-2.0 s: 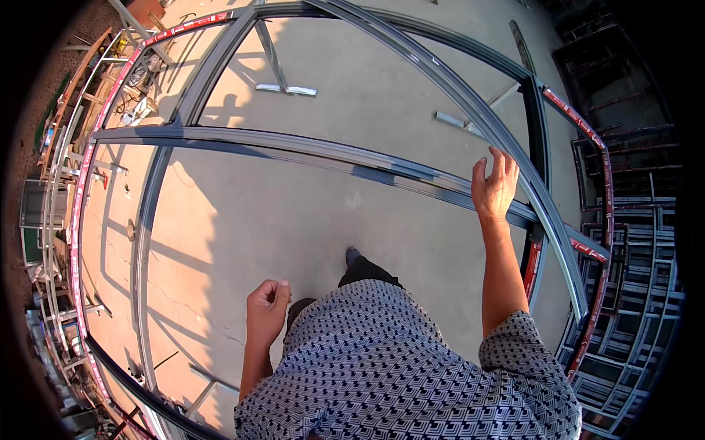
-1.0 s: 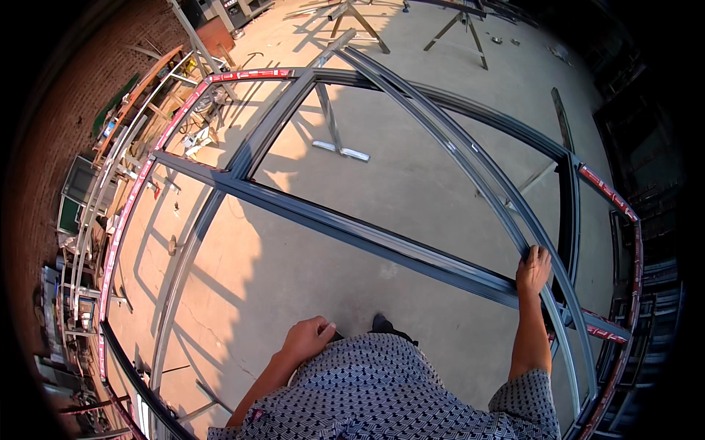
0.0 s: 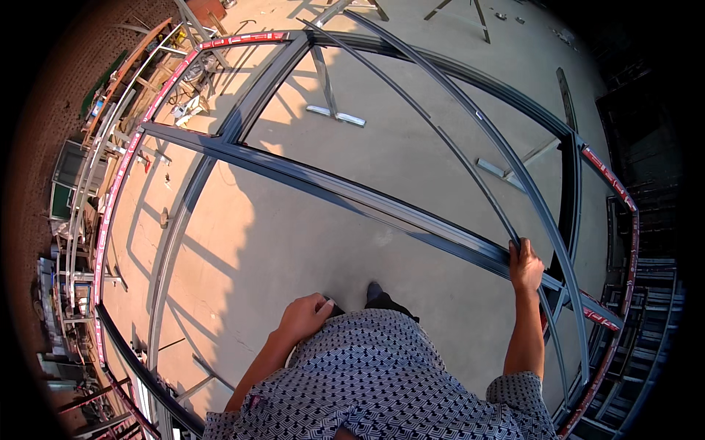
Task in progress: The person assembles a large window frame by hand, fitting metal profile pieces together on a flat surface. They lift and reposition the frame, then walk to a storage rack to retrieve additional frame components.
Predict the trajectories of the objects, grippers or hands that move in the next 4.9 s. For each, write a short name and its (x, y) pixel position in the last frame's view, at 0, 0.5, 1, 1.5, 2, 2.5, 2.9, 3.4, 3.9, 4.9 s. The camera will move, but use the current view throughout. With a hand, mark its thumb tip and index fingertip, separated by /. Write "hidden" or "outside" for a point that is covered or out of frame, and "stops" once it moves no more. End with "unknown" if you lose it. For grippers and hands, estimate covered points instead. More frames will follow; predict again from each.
long grey metal profile strip with red tape: (468, 167) (368, 158) (280, 208) (265, 190) (259, 178) (260, 177) (263, 175) (267, 172) (328, 195) (369, 215)
left hand: (332, 305)/(323, 308) (332, 267)/(329, 270) (271, 194)/(289, 204) (245, 167)/(260, 176) (232, 155)/(246, 164) (234, 156)/(249, 164) (235, 155)/(251, 164) (233, 151)/(252, 160) (228, 151)/(242, 154) (223, 146)/(235, 157)
right hand: (513, 244)/(522, 244) (479, 268)/(488, 264) (397, 273)/(407, 267) (372, 247)/(381, 241) (360, 228)/(367, 222) (361, 225)/(367, 217) (365, 225)/(371, 218) (365, 217)/(372, 210) (388, 229)/(400, 220) (488, 255)/(475, 257)

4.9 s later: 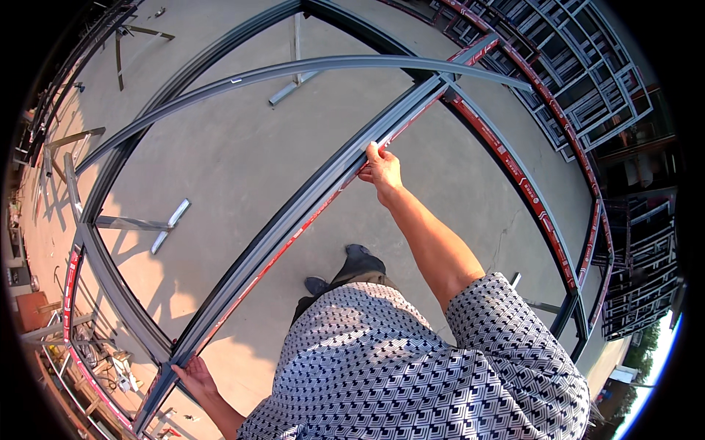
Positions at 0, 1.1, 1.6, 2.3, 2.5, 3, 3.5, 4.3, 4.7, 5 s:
long grey metal profile strip with red tape: (281, 247) (284, 235) (295, 226) (314, 203) (315, 202) (332, 182) (347, 168) stops
left hand: (170, 365)/(183, 355) (167, 364)/(181, 354) (233, 284)/(219, 283) (332, 199)/(308, 184) (332, 204)/(307, 187) (353, 187)/(320, 174) (370, 173)/(339, 160) (368, 175)/(343, 157) (365, 175)/(340, 159) (366, 171)/(336, 159)
right hand: (370, 142)/(365, 155) (358, 144)/(350, 161) (351, 150)/(343, 166) (371, 139)/(369, 165) (408, 109)/(404, 132) (404, 117)/(402, 136) (405, 118)/(405, 138) (409, 116)/(407, 134) (404, 121)/(403, 141) (401, 116)/(401, 137)

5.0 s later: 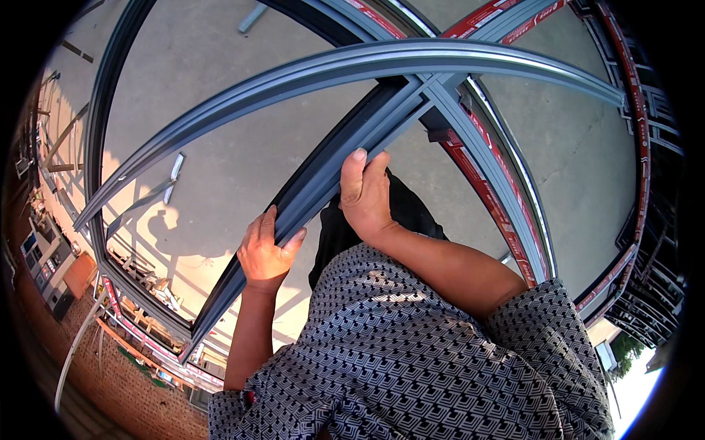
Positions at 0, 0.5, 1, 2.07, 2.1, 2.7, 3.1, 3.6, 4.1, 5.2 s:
left hand: (304, 230)/(271, 208) (299, 228)/(267, 206) (304, 222)/(273, 202) (306, 218)/(273, 200) (306, 218)/(274, 199) (298, 221)/(268, 205) (297, 218)/(268, 203) (298, 215)/(270, 202) (305, 213)/(274, 202) (266, 245)/(248, 256)
right hand: (352, 152)/(361, 165) (343, 149)/(358, 162) (385, 108)/(380, 134) (381, 127)/(402, 101) (367, 124)/(384, 98) (357, 136)/(386, 103) (320, 134)/(323, 113) (310, 154)/(324, 146) (313, 174)/(323, 167) (314, 153)/(327, 151)

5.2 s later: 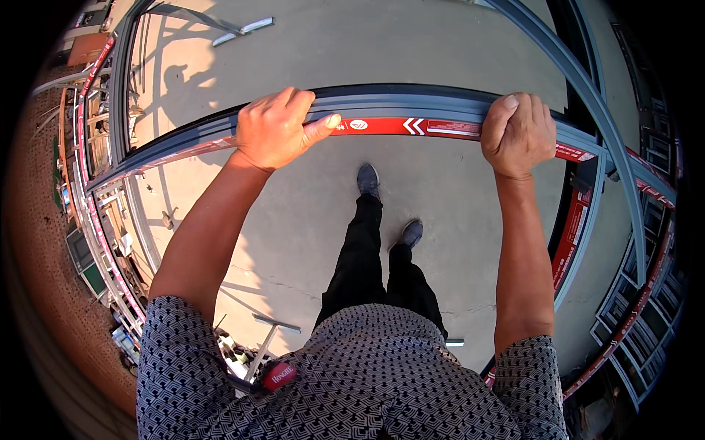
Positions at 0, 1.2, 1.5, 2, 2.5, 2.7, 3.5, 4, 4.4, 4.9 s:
long grey metal profile strip with red tape: (347, 121) (232, 136) (242, 134) (191, 145) (172, 155) (169, 153) (147, 160) (153, 161) (148, 164) (140, 164)
left hand: (338, 118)/(302, 110) (218, 119)/(213, 127) (212, 115)/(211, 129) (225, 109)/(222, 123) (157, 137)/(160, 145) (156, 134)/(159, 144) (142, 141)/(145, 149) (136, 146)/(138, 156) (135, 146)/(137, 156) (129, 156)/(131, 158)
right hand: (508, 97)/(506, 108) (395, 76)/(409, 95) (409, 77)/(419, 95) (266, 90)/(286, 100) (286, 89)/(308, 99) (288, 89)/(311, 99) (181, 121)/(195, 127) (185, 123)/(201, 132) (152, 142)/(160, 143) (141, 142)/(149, 149)

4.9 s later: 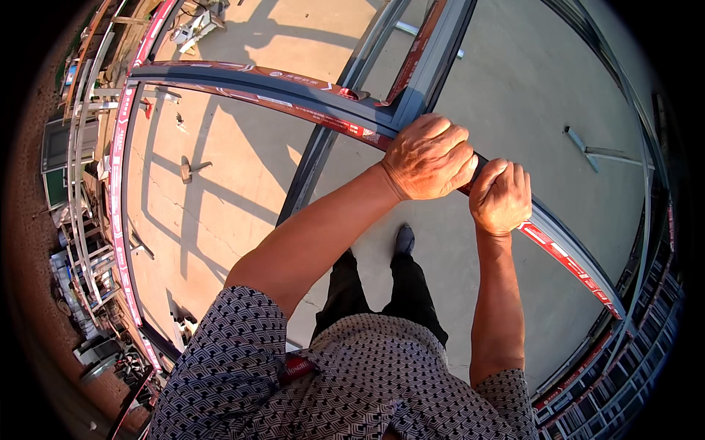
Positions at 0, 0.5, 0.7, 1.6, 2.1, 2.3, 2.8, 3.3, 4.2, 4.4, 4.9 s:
long grey metal profile strip with red tape: (468, 179) (442, 167) (440, 168) (385, 133) (391, 127) (396, 126) (413, 136) (407, 135) (387, 128) (385, 127) (303, 110)
left hand: (470, 153)/(456, 151) (351, 83)/(337, 97) (349, 82)/(334, 99) (375, 84)/(363, 97) (388, 84)/(374, 97) (392, 87)/(377, 99) (133, 57)/(128, 43) (118, 70)/(112, 58) (141, 46)/(134, 43) (109, 92)/(111, 90) (158, 67)/(175, 79)
right hand: (498, 159)/(495, 177) (505, 164)/(497, 182) (506, 164)/(498, 183) (378, 113)/(387, 91) (380, 128)/(393, 88) (388, 132)/(401, 92) (388, 127)/(409, 106) (388, 129)/(413, 106) (374, 134)/(399, 101) (374, 132)/(398, 102) (387, 131)/(413, 108)

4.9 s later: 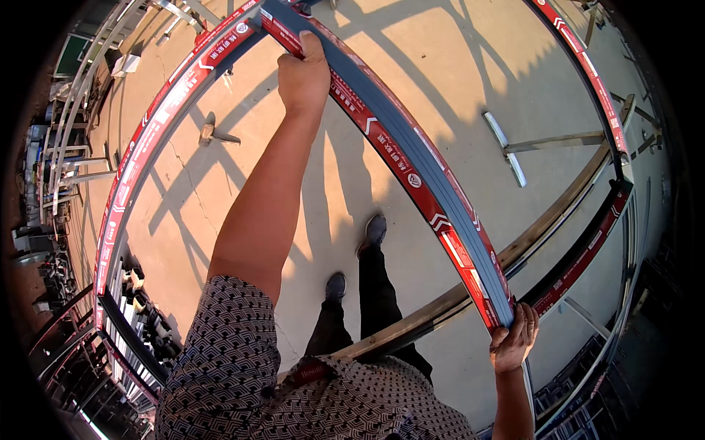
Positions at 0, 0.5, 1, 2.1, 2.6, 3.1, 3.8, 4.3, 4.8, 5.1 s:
long grey metal profile strip with red tape: (507, 335) (511, 338) (504, 330) (489, 354) (485, 340) (521, 399) (522, 403) (525, 412) (527, 417) (529, 419)
left hand: (310, 34)/(308, 62) (444, 175)/(431, 189) (450, 190)/(433, 206) (382, 137)/(381, 153) (414, 140)/(358, 123) (511, 393)/(530, 375) (510, 389)/(530, 374) (512, 394)/(534, 382) (517, 405)/(533, 395) (519, 403)/(534, 398)
right hand: (503, 324)/(519, 305) (502, 312)/(517, 297) (498, 305)/(516, 293) (503, 376)/(524, 373) (503, 369)/(516, 370) (529, 403)/(536, 405) (530, 416)/(523, 413) (533, 422)/(527, 416) stops

